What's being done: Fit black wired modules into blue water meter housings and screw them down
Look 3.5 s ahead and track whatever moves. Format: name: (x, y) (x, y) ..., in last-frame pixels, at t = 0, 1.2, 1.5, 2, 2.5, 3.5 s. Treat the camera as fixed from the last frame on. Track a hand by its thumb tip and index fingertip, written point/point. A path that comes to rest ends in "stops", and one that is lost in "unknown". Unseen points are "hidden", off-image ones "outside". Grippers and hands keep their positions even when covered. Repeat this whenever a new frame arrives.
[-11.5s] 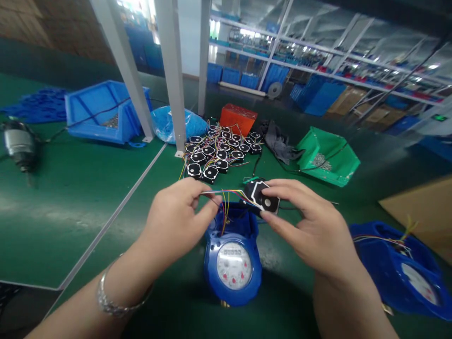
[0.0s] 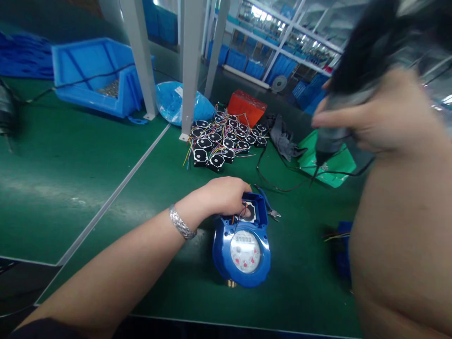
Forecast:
blue water meter housing: (242, 243) (246, 241) (254, 209) (244, 203) (256, 210) (260, 212)
black wired module: (247, 211) (248, 211) (268, 191) hidden hidden hidden
black and silver electric screwdriver: (353, 80) (279, 172) stops
left hand: (249, 214)/(249, 201) (237, 198)/(223, 154) (240, 193)/(234, 192) (244, 211)/(232, 189) (252, 231)/(231, 203) (251, 238)/(231, 203)
right hand: (310, 109)/(317, 98) (261, 217)/(255, 202) (272, 197)/(263, 194) (279, 203)/(253, 191) (266, 228)/(253, 205) (271, 227)/(257, 209)

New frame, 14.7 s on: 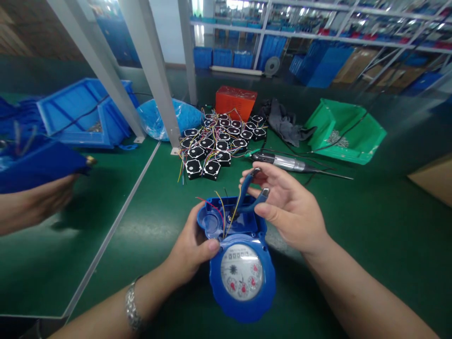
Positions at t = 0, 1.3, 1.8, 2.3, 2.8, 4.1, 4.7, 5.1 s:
blue water meter housing: (239, 256) (238, 252) (237, 247) (235, 246) (232, 246) (222, 236) (220, 238) (219, 238)
blue-handled cutting pliers: (252, 192) (282, 175) (290, 187) (298, 198) stops
black wired module: (194, 168) (194, 168) (194, 168) (189, 177) (186, 180) (255, 218) (253, 219) (252, 216)
left hand: (221, 239)/(215, 204) (219, 239)/(215, 204) (179, 169)/(188, 157) (181, 185)/(183, 182) (181, 189)/(181, 187) (245, 234)/(237, 234) (238, 235)/(239, 231) (242, 232)/(237, 228)
right hand: (255, 203)/(256, 165) (271, 182)/(275, 159) (267, 194)/(274, 176) (236, 233)/(247, 225) (227, 263)/(218, 227) (237, 312)/(220, 266) (237, 317)/(220, 267) (235, 317)/(219, 267)

